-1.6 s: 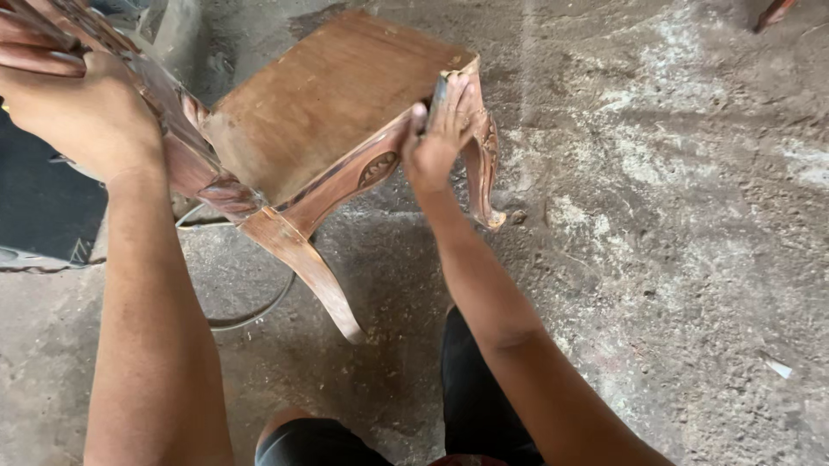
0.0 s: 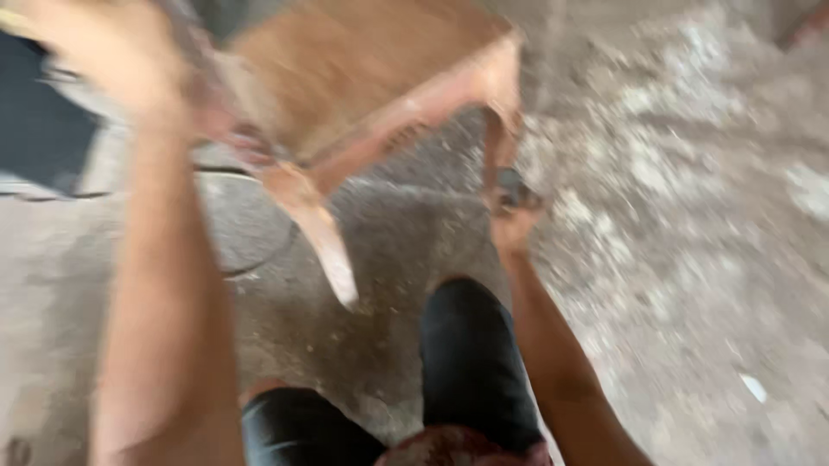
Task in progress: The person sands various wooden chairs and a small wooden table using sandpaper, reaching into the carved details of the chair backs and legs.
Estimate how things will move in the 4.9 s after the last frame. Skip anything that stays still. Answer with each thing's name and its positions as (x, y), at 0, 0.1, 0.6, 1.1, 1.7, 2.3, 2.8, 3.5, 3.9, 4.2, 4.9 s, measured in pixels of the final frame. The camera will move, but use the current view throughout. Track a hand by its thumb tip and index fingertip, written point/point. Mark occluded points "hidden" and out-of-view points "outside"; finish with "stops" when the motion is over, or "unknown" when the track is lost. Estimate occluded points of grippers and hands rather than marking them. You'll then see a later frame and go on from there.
carved wooden chair: (356, 78) (366, 87) (346, 153) (276, 198) (282, 232) (302, 218) (294, 263) (293, 232) (264, 200) (201, 180) (236, 112)
folded sandpaper: (510, 185) (537, 157) (471, 85) (453, 237) (437, 87) (492, 133) (499, 173) (451, 135) (417, 62) (443, 85) (392, 86)
left hand: outside outside (240, 127)/(187, 101) (95, 182)/(64, 165) (274, 301)/(256, 300) (234, 257)/(254, 252) (225, 276)/(246, 262) (341, 326)/(308, 279) (304, 282)/(265, 230) (247, 223)/(198, 213) (200, 115)/(129, 87)
right hand: (504, 191)/(532, 177) (519, 162)/(544, 146) (478, 90)/(494, 94) (448, 262)/(451, 222) (435, 100)/(462, 118) (487, 152)/(497, 156) (486, 174)/(499, 154) (448, 149)/(461, 154) (410, 70)/(433, 70) (429, 101)/(441, 87) (387, 105)/(378, 83)

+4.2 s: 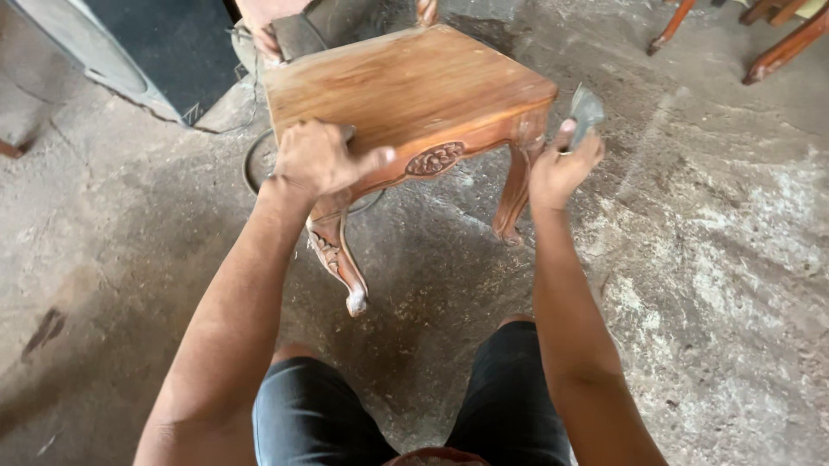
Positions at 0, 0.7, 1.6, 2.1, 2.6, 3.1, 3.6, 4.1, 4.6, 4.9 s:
carved wooden chair: (408, 97) (433, 67) hidden hidden (452, 129) (411, 229) (445, 405) stops
folded sandpaper: (584, 114) (532, 103) (343, 187) (395, 238) (420, 250) (510, 298) (437, 433) outside (454, 464) outside
left hand: (390, 158)/(347, 140) (392, 63)/(345, 27) unknown
right hand: (566, 123)/(580, 115) (520, 118)/(521, 96) (333, 183)/(332, 170) (381, 239)/(385, 224) (416, 256)/(416, 250) (495, 293)/(499, 285) (448, 433)/(450, 404) (434, 456)/(443, 459) (485, 432)/(487, 422) (481, 436)/(484, 431)

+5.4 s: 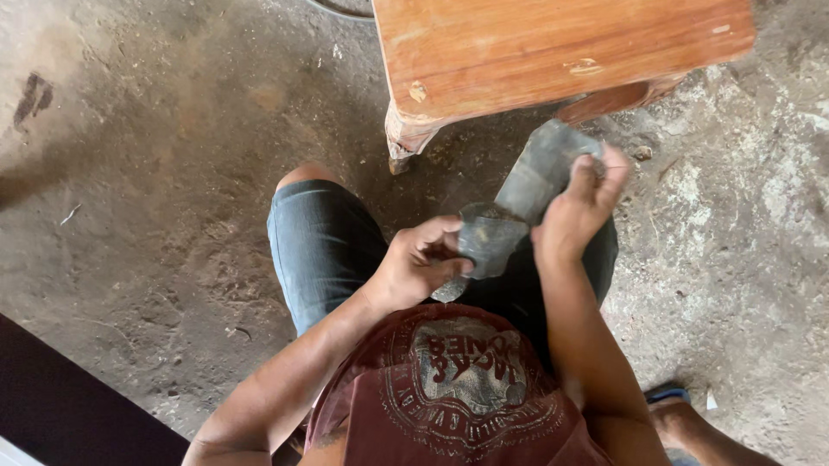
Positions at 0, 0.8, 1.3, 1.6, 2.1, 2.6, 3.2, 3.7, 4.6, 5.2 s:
carved wooden chair: (551, 39) (551, 39) (551, 39) (551, 39) (551, 39) (551, 39) outside outside outside outside
folded sandpaper: (521, 197) (459, 199) (472, 199) (460, 206) (474, 207) (627, 37) (521, 18) outside outside outside
left hand: (468, 267)/(471, 223) (422, 196)/(425, 197) (426, 194)/(430, 187) (441, 198)/(437, 193) (451, 199)/(444, 186) (526, 21)/outside outside outside stops
right hand: (578, 155)/(583, 151) (489, 195)/(490, 189) (507, 186)/(531, 153) (473, 190)/(468, 188) (496, 200)/(479, 171) (642, 51)/(645, 32) (522, 22)/(524, 15) outside outside (567, 8)/outside

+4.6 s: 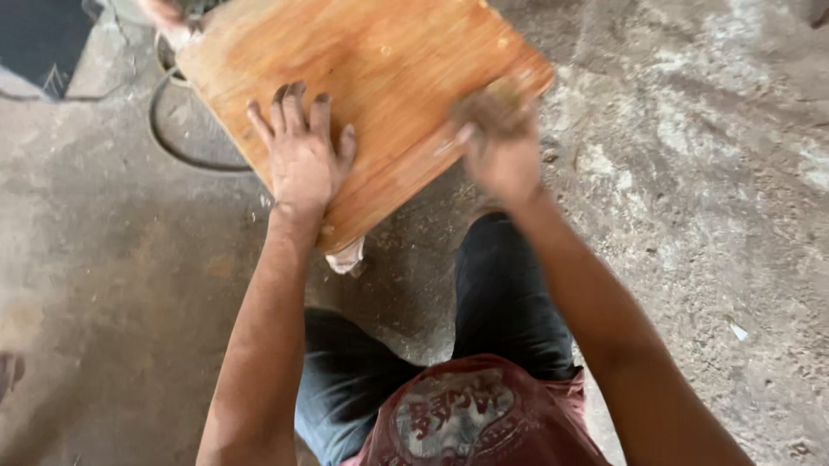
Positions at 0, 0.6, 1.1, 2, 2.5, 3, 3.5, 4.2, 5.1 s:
carved wooden chair: (363, 93) (362, 90) (358, 89) (355, 85) (361, 90) (358, 102) (358, 104) (349, 103) (344, 97)
folded sandpaper: (495, 106) (475, 125) (525, 87) (455, 147) (434, 144) (445, 151) (396, 211) (353, 221) (370, 216)
left hand: (345, 129)/(319, 97) (344, 130)/(318, 98) (339, 128)/(309, 99) (332, 126)/(297, 101) (321, 125)/(296, 116) (368, 270)/(302, 238) (373, 241)/(304, 216) stops
right hand: (462, 129)/(456, 109) (459, 148)/(460, 127) (498, 92)/(495, 77) (441, 169)/(428, 156) (425, 149)/(421, 140) (431, 159)/(425, 146) (370, 250)/(362, 235) (334, 257)/(322, 245) (368, 234)/(344, 233)

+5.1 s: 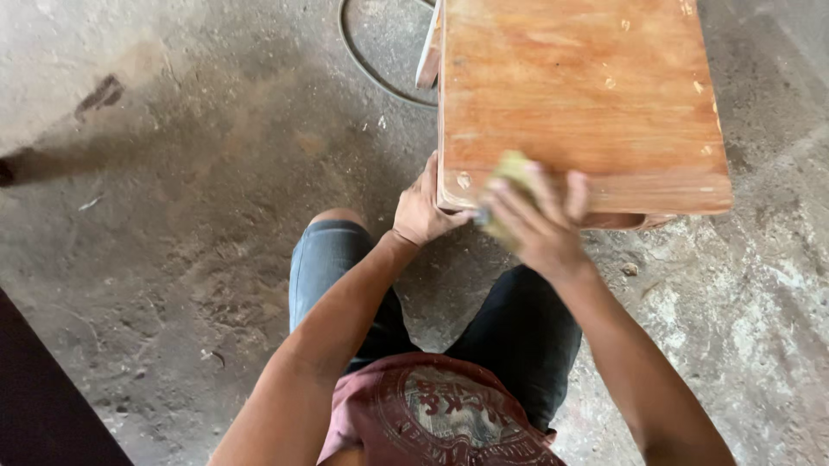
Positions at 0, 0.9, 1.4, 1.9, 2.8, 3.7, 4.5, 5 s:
carved wooden chair: (576, 91) (581, 95) (568, 95) (575, 84) (575, 90) (576, 93) (555, 65) (581, 74)
folded sandpaper: (505, 197) (459, 197) (470, 199) (469, 184) (483, 176) (456, 183) (419, 178) (695, 168)
left hand: (472, 214)/(431, 153) (466, 204)/(436, 152) (454, 195)/(425, 152) (453, 195)/(430, 152) (472, 215)/(430, 155) (463, 210)/(438, 148) (461, 216)/(437, 146) (527, 182)/(559, 118)
right hand: (487, 209)/(477, 194) (437, 223)/(436, 199) (453, 217)/(448, 196) (440, 200)/(448, 175) (468, 207)/(468, 185) (450, 219)/(437, 193) (443, 196)/(420, 181) (674, 175)/(673, 156)

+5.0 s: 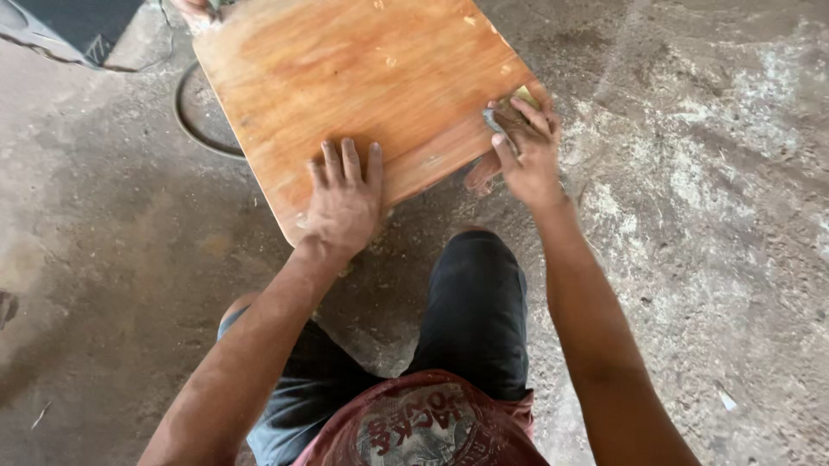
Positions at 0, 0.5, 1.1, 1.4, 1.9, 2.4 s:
carved wooden chair: (369, 93) (363, 24) outside outside outside outside
folded sandpaper: (512, 114) (585, 41) outside outside outside outside
left hand: (387, 200)/(376, 137) (368, 133)/(344, 55) (328, 15)/outside (319, 8)/outside outside outside
right hand: (496, 130)/(492, 112) (576, 41)/(578, 26) outside outside outside outside

